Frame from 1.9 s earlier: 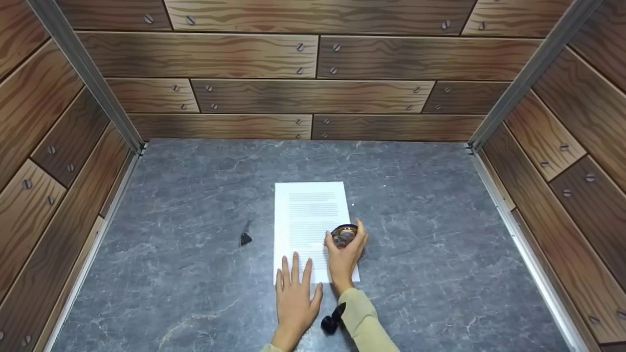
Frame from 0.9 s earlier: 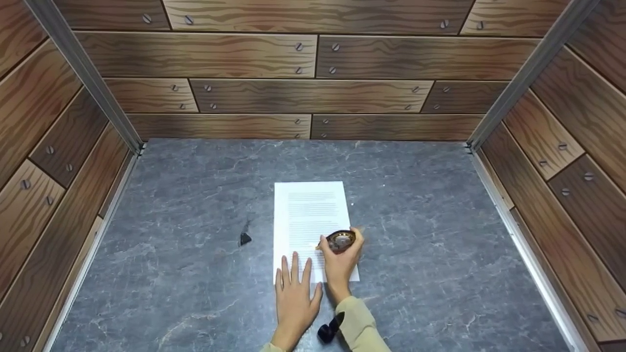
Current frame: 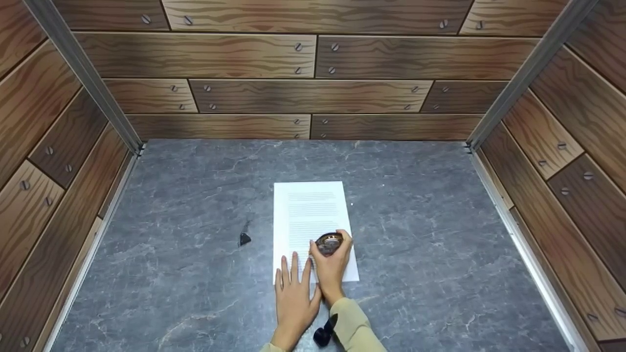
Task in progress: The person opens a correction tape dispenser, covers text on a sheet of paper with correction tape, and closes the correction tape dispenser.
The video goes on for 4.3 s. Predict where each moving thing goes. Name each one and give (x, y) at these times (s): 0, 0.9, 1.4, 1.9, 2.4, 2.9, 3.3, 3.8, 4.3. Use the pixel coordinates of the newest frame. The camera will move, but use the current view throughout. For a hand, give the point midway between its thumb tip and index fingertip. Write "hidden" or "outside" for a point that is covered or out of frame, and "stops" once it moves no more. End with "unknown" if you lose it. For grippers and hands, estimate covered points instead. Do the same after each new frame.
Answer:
yellow and black correction tape dispenser: (329, 243) (326, 243) (330, 242) (333, 242) (336, 243) (339, 243) stops
right hand: (334, 239) (332, 238) (334, 238) (338, 237) (342, 238) (345, 238) stops

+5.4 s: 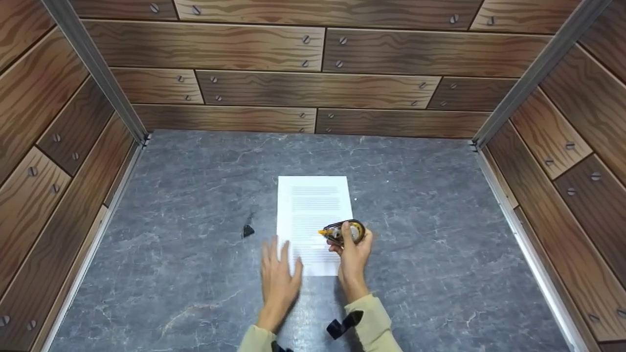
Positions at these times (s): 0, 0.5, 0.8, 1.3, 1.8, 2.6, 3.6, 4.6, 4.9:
yellow and black correction tape dispenser: (342, 233) (339, 237) (340, 243) (339, 250) (336, 255) (335, 256) (334, 262) stops
small dark dispenser cap: (247, 231) (247, 231) (248, 231) (249, 233) (252, 238) (294, 225) (326, 232) (330, 234) (332, 234)
left hand: (303, 252) (264, 233) (262, 228) (263, 231) (270, 234) (305, 225) (336, 232) stops
right hand: (358, 228) (356, 236) (356, 241) (355, 249) (351, 253) (351, 253) (350, 259) stops

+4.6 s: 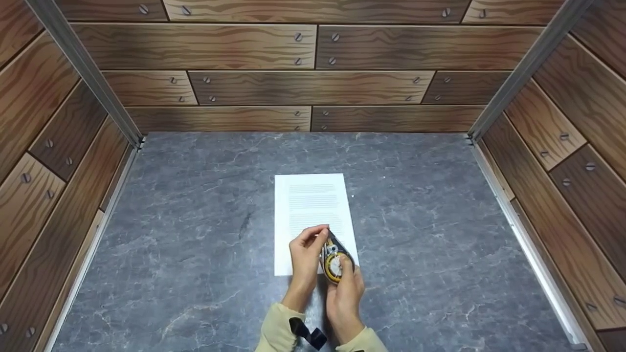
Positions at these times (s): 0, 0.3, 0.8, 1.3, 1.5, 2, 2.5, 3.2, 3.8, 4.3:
yellow and black correction tape dispenser: (335, 260) (336, 260) (329, 256) (328, 256) (333, 251) (351, 232) (371, 213) (381, 203) stops
small dark dispenser cap: (328, 232) (329, 232) (323, 230) (322, 231) (327, 226) (345, 209) (366, 192) (377, 187) stops
left hand: (336, 231) (338, 232) (331, 230) (328, 230) (324, 231) (327, 257) (334, 278) stops
right hand: (351, 255) (351, 255) (340, 252) (335, 258) (340, 252) (357, 233) (375, 216) (387, 208) stops

